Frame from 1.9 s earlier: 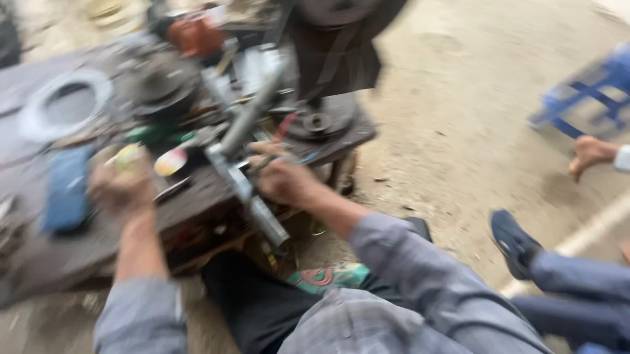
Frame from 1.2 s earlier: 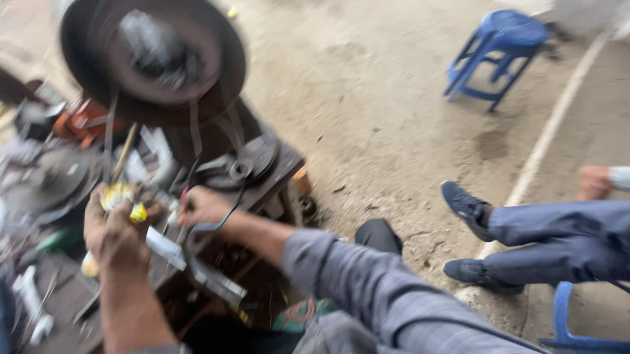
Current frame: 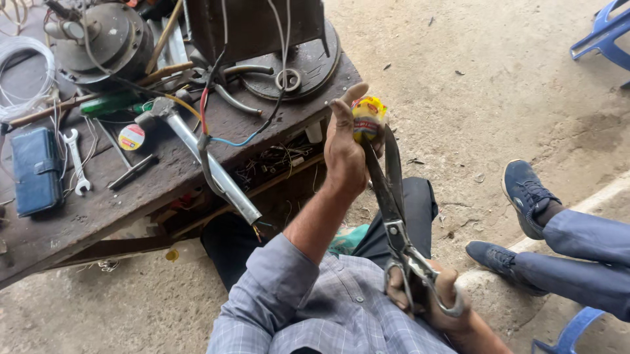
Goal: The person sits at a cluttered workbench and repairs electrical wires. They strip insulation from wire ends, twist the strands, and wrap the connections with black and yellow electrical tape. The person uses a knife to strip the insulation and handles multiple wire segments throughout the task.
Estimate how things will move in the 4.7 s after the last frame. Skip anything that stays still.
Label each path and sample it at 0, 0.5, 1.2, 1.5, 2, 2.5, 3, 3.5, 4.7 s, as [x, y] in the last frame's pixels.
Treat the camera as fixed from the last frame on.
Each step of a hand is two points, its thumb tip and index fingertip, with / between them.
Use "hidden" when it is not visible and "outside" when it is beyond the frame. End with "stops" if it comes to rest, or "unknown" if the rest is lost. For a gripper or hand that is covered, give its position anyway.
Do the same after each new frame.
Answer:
yellow electrical tape roll: [367, 121] [370, 129] [376, 193] [293, 204] [279, 183] [324, 178] [332, 189] [310, 215] [333, 216]
large metal scissors: [399, 236] [391, 239] [425, 162] [337, 162] [180, 116] stops
colorful plastic tape wrapper: [368, 115] [376, 122] [385, 174] [314, 188] [310, 165] [345, 164] [352, 177] [467, 117] [379, 176]
left hand: [330, 106]/[366, 88] [331, 111]/[384, 113] [364, 174]/[377, 193] [304, 203]/[302, 193] [281, 184]/[292, 171] [329, 172]/[326, 181] [334, 187]/[337, 171] [310, 217]/[306, 195] [331, 216]/[339, 203]
right hand: [461, 280]/[397, 285] [431, 299]/[393, 285] [465, 204]/[412, 210] [346, 193]/[355, 196] [286, 155]/[282, 145] [341, 175]/[341, 175] [348, 173]/[340, 177] [443, 127]/[464, 105] [341, 224]/[344, 205]

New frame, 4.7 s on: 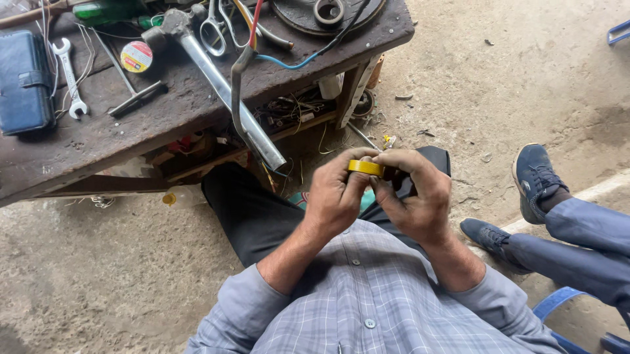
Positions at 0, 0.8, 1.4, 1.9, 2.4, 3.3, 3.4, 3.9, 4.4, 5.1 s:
yellow electrical tape roll: [365, 168] [383, 171] [373, 180] [360, 180] [342, 177] [100, 137] [105, 124] [162, 42] [235, 49] [231, 41]
large metal scissors: [220, 20] [220, 20] [220, 20] [220, 20] [220, 20] [131, 6] outside [314, 145] [247, 156] [245, 107]
left hand: [364, 168]/[372, 155] [376, 189]/[372, 172] [361, 183]/[365, 168] [356, 179]/[356, 166] [335, 177]/[334, 165] [76, 111]/[98, 98] [85, 100]/[101, 82] [164, 54]/[182, 35] [228, 28]/[232, 46] [177, 1]/[192, 19]
right hand: [374, 176]/[383, 156] [386, 180]/[388, 154] [369, 203]/[397, 198] [370, 197]/[379, 189] [366, 199]/[364, 195] [146, 39]/outside [146, 27]/outside [315, 178]/[319, 168] [272, 132]/[257, 176] [238, 112]/[259, 139]

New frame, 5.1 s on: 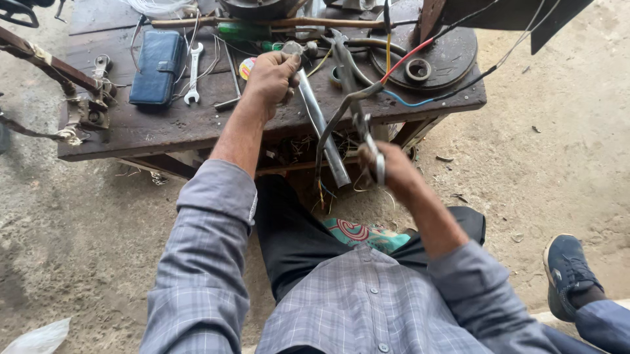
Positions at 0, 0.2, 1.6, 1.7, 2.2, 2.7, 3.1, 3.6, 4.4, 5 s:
yellow electrical tape roll: [341, 75] [341, 75] [338, 73] [331, 72] [328, 76] [312, 71] [312, 71] [312, 71] [312, 71] [318, 88]
large metal scissors: [361, 123] [363, 105] [371, 38] [378, 85] [349, 141] [346, 146] [355, 131] [361, 121] [361, 134] [373, 98]
curled black and yellow tape strip: hidden hidden hidden hidden hidden hidden hidden [291, 77] [274, 104] [274, 104]
yellow tape strip: hidden hidden hidden hidden hidden hidden hidden hidden [228, 63] [240, 80]
left hand: [313, 38]/[317, 52] [320, 39]/[325, 42] [321, 80]/[319, 84] [320, 76]/[319, 81] [318, 78]/[315, 89] [312, 86]/[303, 72] [319, 37]/[320, 43] [294, 52]/[302, 55] [253, 65]/[240, 34] [334, 80]/[332, 76]
right hand: [340, 127]/[341, 153] [350, 104]/[342, 136] [336, 56]/[370, 63] [356, 102]/[363, 118] [360, 134]/[335, 174] [353, 140]/[336, 177] [370, 123]/[346, 165] [354, 120]/[352, 149] [355, 148]/[348, 162] [347, 143]/[358, 131]

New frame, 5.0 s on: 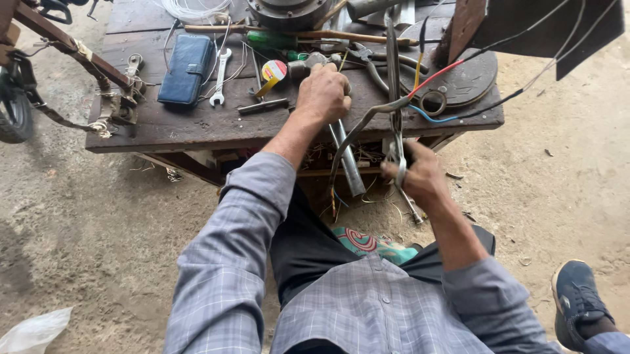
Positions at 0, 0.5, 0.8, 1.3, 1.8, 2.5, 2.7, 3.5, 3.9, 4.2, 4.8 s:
yellow electrical tape roll: [351, 101] [352, 112] [349, 112] [339, 118] [347, 115] [357, 78] [353, 76] [355, 88] stops
large metal scissors: [396, 113] [373, 58] [367, 57] [352, 63] [362, 54] [385, 40] [381, 41] [374, 171] [367, 151] [370, 141] [375, 52]
small yellow and black tape piece: hidden hidden hidden hidden hidden [333, 115] [332, 110] [356, 87] [350, 59] [352, 62] [396, 156]
left hand: [358, 94]/[356, 89] [358, 86]/[367, 85] [362, 109]/[368, 93] [363, 124]/[353, 120] [357, 109]/[360, 100] [246, 62]/[244, 61] [346, 74]/[349, 83] [378, 60]/[368, 57] [371, 41]/[356, 37] [376, 49]/[362, 39] [322, 97]/[319, 91]
right hand: [368, 154]/[379, 144] [335, 95]/[341, 83] [335, 94]/[343, 79] [316, 102]/[323, 91] [326, 95]/[334, 83] [344, 58]/[351, 40] [337, 49]/[348, 39] [404, 190]/[371, 206] [405, 153]/[358, 181] [394, 132]/[361, 164] [371, 66]/[379, 49]

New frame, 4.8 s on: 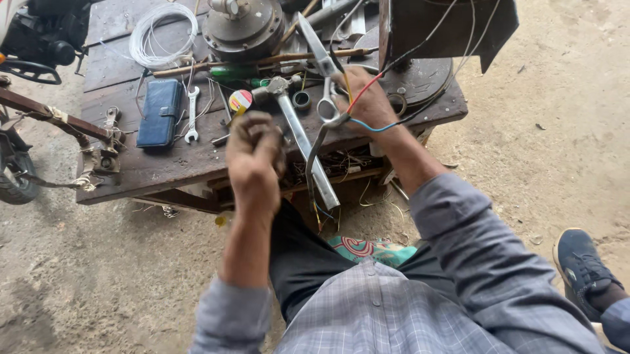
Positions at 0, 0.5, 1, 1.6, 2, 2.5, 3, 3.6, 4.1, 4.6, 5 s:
large metal scissors: [326, 69] [340, 111] stops
small yellow and black tape piece: [359, 165] [406, 229] [436, 237] [409, 241] [409, 242] [422, 235] [420, 234] stops
left hand: [273, 123]/[269, 117] [399, 223]/[387, 209] [424, 243]/[424, 237] [404, 248]/[407, 244] [406, 247]/[407, 246] [417, 241]/[420, 239] [416, 238]/[417, 240] stops
right hand: [320, 85]/[324, 68] [420, 239]/[409, 228] [439, 238]/[447, 236] [413, 250]/[416, 242] [414, 249]/[418, 241] [430, 245]/[430, 234] [431, 245]/[429, 235] [428, 244]/[427, 234] [426, 246]/[424, 236] [425, 254]/[421, 233] [425, 242]/[423, 235]

